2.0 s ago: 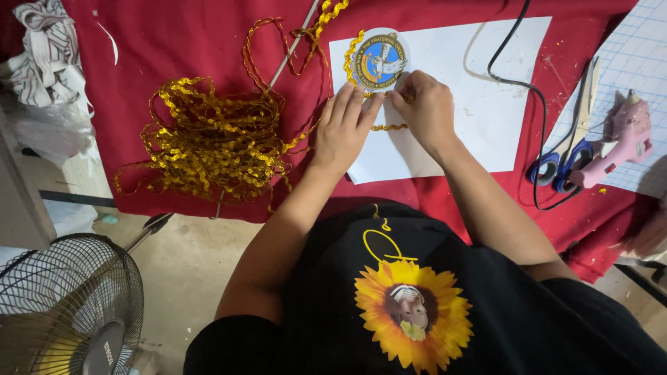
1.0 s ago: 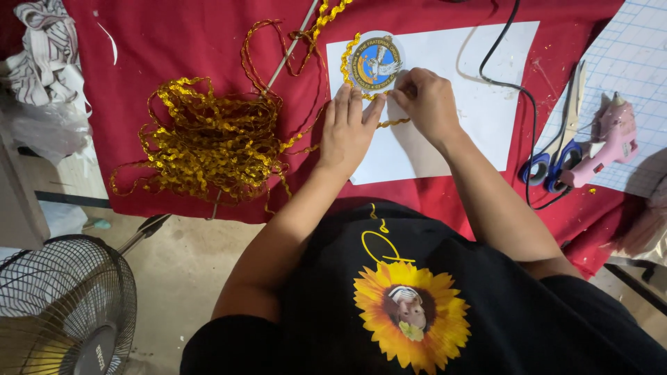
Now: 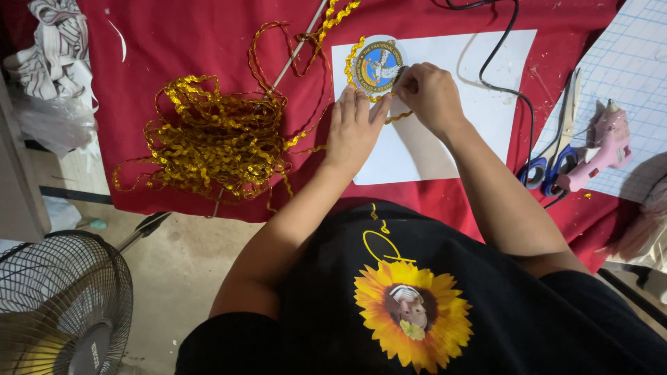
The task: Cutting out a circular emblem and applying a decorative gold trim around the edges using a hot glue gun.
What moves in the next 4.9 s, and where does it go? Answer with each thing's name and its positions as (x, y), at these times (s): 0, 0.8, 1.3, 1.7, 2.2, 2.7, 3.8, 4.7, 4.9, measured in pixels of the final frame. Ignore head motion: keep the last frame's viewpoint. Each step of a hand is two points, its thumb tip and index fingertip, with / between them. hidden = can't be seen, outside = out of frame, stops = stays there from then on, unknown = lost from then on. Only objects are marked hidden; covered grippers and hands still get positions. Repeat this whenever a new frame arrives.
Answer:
left hand: (371, 117)/(385, 94) (373, 117)/(384, 94) (370, 119)/(386, 97) (369, 119)/(389, 99) (368, 125)/(389, 105) (356, 115)/(374, 87) (364, 121)/(387, 98) (360, 122)/(367, 98) (360, 121)/(366, 99)
right hand: (400, 92)/(406, 85) (400, 88)/(410, 81) (399, 91)/(409, 84) (430, 87)/(431, 88) (404, 111)/(393, 96) (403, 112)/(396, 102) (651, 43)/(621, 54) (383, 134)/(379, 122) (390, 138)/(384, 129)

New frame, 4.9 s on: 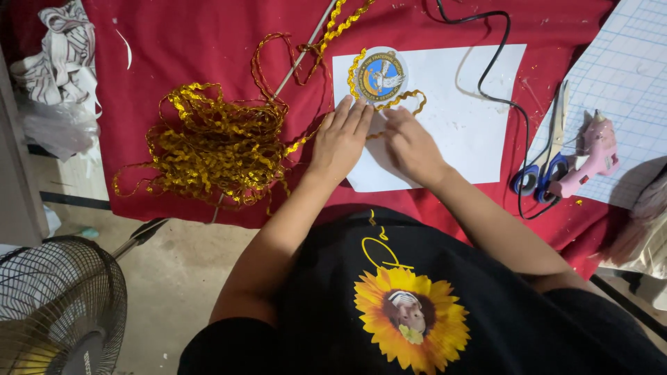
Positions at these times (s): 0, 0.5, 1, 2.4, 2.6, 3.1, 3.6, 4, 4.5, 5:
round blue and gold emblem: (380, 77) (382, 77) (379, 73) (393, 72) (395, 77) (396, 94) (385, 95) stops
gold sequin trim: (374, 107) (376, 107) (376, 105) (366, 79) (367, 77) (370, 82) (359, 89) stops
pink hot glue gun: (598, 155) (598, 155) (598, 155) (598, 155) (598, 155) (598, 155) (598, 155) (598, 155) (598, 155) (616, 153)
left hand: (361, 127)/(367, 106) (360, 121)/(368, 103) (359, 120)/(370, 99) (387, 106)/(372, 102) (379, 110)/(372, 100) (370, 113)/(371, 101) (362, 118)/(358, 108) stops
right hand: (389, 143)/(384, 134) (455, 115)/(459, 116) (407, 101)/(414, 90) (374, 136)/(376, 119) (375, 148)/(377, 126) (421, 105)/(430, 98) (414, 97)/(421, 88) (415, 96)/(416, 82) (601, 160)/(592, 168) (608, 165)/(596, 175)

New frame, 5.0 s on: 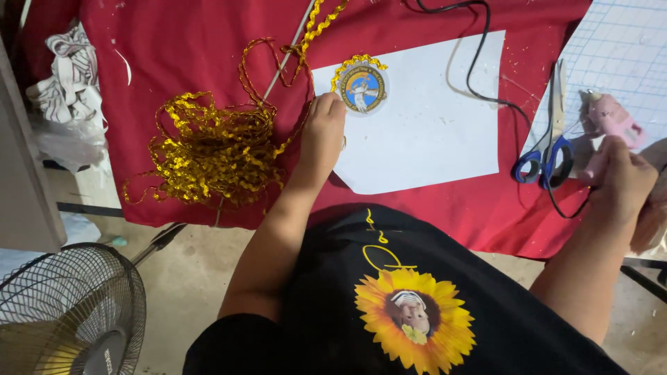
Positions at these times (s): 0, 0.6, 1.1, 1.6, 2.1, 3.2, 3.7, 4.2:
gold sequin trim: (335, 84) (325, 74) stops
pink hot glue gun: (615, 130) (646, 86) (386, 118) (377, 117) (374, 116) (377, 117) stops
left hand: (342, 113)/(343, 109) (331, 109)/(334, 103) stops
right hand: (612, 143)/(600, 154) (638, 93)/(641, 90) (394, 131)/(394, 122) (386, 129)/(387, 123) (383, 128)/(385, 124) (387, 129)/(389, 126) (391, 129)/(394, 128) (394, 130)/(397, 127)

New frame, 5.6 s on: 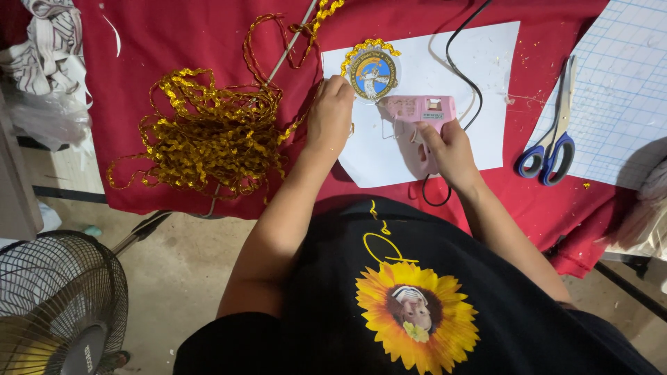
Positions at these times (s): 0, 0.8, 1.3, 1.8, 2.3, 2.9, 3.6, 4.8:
gold sequin trim: (344, 69) (343, 69) (343, 68) (343, 69) (344, 69) (343, 71) (342, 71) (351, 89)
pink hot glue gun: (426, 111) (435, 108) (441, 106) (455, 103) (582, 102) (581, 111) stops
right hand: (422, 125)/(421, 122) (431, 121)/(430, 115) (436, 120)/(436, 113) (448, 115)/(446, 112) (585, 116)/(575, 112) (411, 86)/(402, 79) (505, 77)/(501, 88) (368, 121)/(368, 119)

